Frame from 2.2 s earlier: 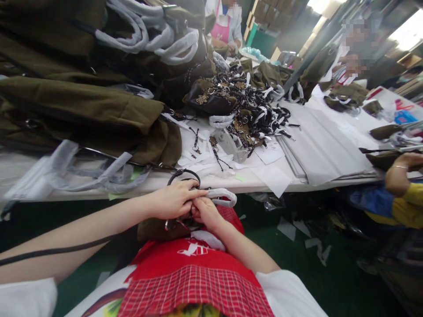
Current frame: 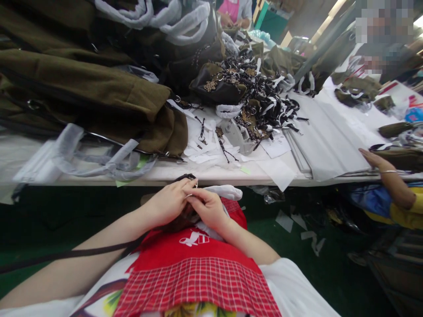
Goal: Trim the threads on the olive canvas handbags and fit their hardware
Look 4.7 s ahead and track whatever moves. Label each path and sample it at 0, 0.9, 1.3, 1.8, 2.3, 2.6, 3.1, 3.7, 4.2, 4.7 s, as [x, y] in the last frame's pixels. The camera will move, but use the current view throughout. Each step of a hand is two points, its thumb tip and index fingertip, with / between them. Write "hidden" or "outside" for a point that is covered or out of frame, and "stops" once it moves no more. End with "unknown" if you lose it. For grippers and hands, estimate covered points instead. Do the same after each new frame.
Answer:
olive canvas handbag: [177, 219] [173, 215] [174, 216] [176, 219] [178, 218] [181, 217] [187, 214] [187, 215] stops
coiled black strap with metal clasps: [184, 180] [178, 177] [179, 180] [176, 179] [181, 184] [185, 183] [184, 182] stops
small white paper wrapper: hidden [168, 187] [161, 193] [168, 210] [170, 192] [170, 192] hidden hidden hidden hidden
left hand: [188, 194]/[196, 183] [184, 181]/[180, 178] [184, 185]/[185, 182] [183, 197]/[188, 193] [190, 193]/[189, 198] [188, 188]/[189, 193] [197, 198]/[194, 200] [198, 198]/[199, 202] [198, 201]/[197, 207] [198, 205]/[196, 212]
right hand: [189, 199]/[184, 192] [189, 200]/[184, 192] [186, 198]/[187, 201] [188, 195]/[190, 200] [191, 199]/[194, 201] [198, 206]/[202, 197] [204, 199]/[198, 194] [203, 197]/[199, 198] [201, 207]/[201, 180] [199, 210]/[194, 187]

